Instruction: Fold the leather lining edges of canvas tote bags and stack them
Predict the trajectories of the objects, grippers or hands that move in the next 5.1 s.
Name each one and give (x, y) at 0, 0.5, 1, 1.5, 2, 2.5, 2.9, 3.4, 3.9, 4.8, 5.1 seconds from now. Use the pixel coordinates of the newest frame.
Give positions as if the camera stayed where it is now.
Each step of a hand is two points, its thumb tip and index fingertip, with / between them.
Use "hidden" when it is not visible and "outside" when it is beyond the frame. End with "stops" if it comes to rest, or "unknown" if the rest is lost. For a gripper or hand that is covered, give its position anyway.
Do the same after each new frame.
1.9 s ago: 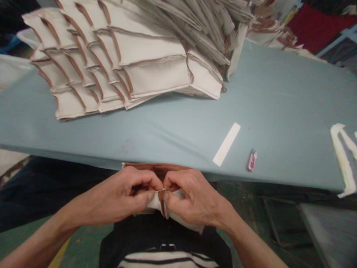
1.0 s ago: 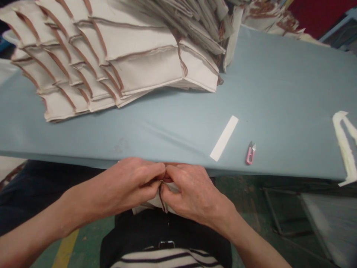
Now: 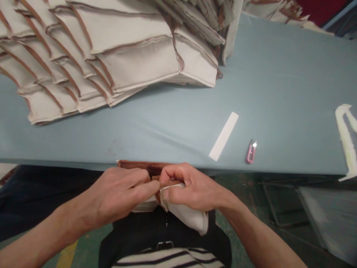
cream canvas tote bag with brown lining: (162, 193) (165, 198) (165, 197) (167, 208) (164, 218) (168, 206) (167, 207) (176, 208) (178, 212) (167, 210) (149, 220)
left hand: (143, 185)/(157, 191) (155, 202)/(158, 194) (160, 199)/(153, 205) (164, 198)/(154, 218) (167, 203)/(151, 222) (161, 212)/(152, 230) (159, 210)/(155, 235) (176, 212)/(174, 237) (171, 217)/(171, 236) (146, 202)/(153, 209) (149, 202)/(147, 214)
right hand: (164, 198)/(167, 195) (172, 201)/(175, 206) (171, 195)/(173, 210) (171, 204)/(179, 220) (171, 207)/(175, 224) (169, 210)/(178, 230) (165, 195)/(174, 208) (184, 195)/(184, 209) (171, 232)/(184, 222) (192, 164)/(190, 172) (165, 204)/(169, 198)

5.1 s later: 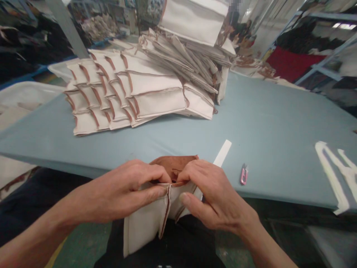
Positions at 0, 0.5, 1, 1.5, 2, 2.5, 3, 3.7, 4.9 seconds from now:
cream canvas tote bag with brown lining: (167, 202) (165, 206) (165, 203) (164, 206) (166, 207) (170, 198) (168, 194) (169, 198) (174, 206)
left hand: (168, 188)/(165, 200) (166, 191)/(160, 200) (170, 190)/(160, 195) (161, 190)/(154, 202) (157, 190)/(148, 199) (163, 181)/(162, 191) (157, 183)/(168, 184) (158, 184)/(168, 183) (158, 201)/(175, 195)
right hand: (180, 189)/(179, 191) (169, 192)/(176, 198) (174, 187)/(176, 194) (170, 191)/(174, 198) (173, 191)/(177, 202) (174, 187)/(180, 192) (171, 183)/(172, 187) (168, 173)/(181, 189) (172, 190)/(183, 202)

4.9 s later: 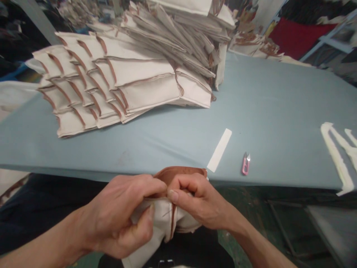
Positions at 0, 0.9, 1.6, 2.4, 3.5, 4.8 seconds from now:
cream canvas tote bag with brown lining: (166, 214) (159, 210) (154, 217) (165, 216) (147, 219) outside
left hand: (147, 209)/(165, 203) (161, 182)/(134, 200) (164, 196)/(149, 206) (168, 201)/(157, 211) (130, 185)/(130, 210) (65, 217)/(43, 263)
right hand: (163, 195)/(178, 206) (175, 200)/(182, 211) (172, 201)/(181, 214) (165, 190)/(181, 204) (194, 178)/(198, 192) (126, 165)/(134, 179)

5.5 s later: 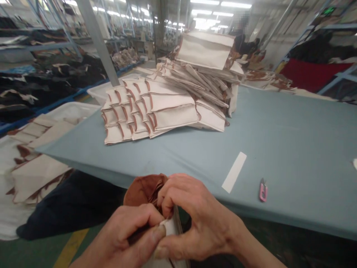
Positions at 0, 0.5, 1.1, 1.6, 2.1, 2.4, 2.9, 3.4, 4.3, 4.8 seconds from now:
cream canvas tote bag with brown lining: (155, 227) (136, 233) (144, 220) (145, 219) (153, 225) (158, 223) (164, 213) (163, 215) (167, 219) (172, 216)
left hand: (161, 228)/(154, 251) (124, 237)/(126, 252) (131, 211)/(126, 224) (133, 213)/(147, 216) (143, 215)/(154, 218) (148, 210)/(157, 218) (156, 208)/(153, 218) (157, 212)/(154, 225) (162, 221)/(140, 241) (164, 215)/(144, 229)
right hand: (142, 257)/(170, 226) (120, 257)/(139, 234) (144, 209)/(141, 217) (151, 216)/(154, 221) (157, 220)/(159, 228) (162, 219)/(167, 228) (178, 214)/(170, 222) (171, 212)/(168, 226) (177, 224)/(176, 240) (174, 212)/(190, 232)

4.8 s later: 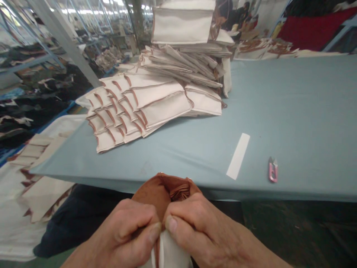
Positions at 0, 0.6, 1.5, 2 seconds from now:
cream canvas tote bag with brown lining: (166, 225) (172, 232) (163, 226) (160, 234)
left hand: (158, 224)/(136, 246) (168, 235)/(160, 258) unknown
right hand: (168, 221)/(187, 242) (179, 230)/(196, 248) outside (157, 236)/(181, 249)

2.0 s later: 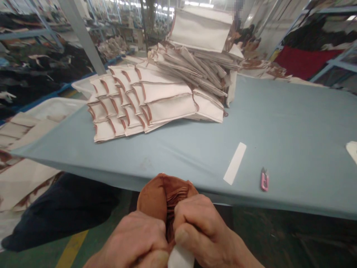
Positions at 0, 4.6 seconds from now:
left hand: (161, 242)/(155, 266) (111, 133)/(110, 133)
right hand: (173, 227)/(187, 244) (162, 168)/(167, 178)

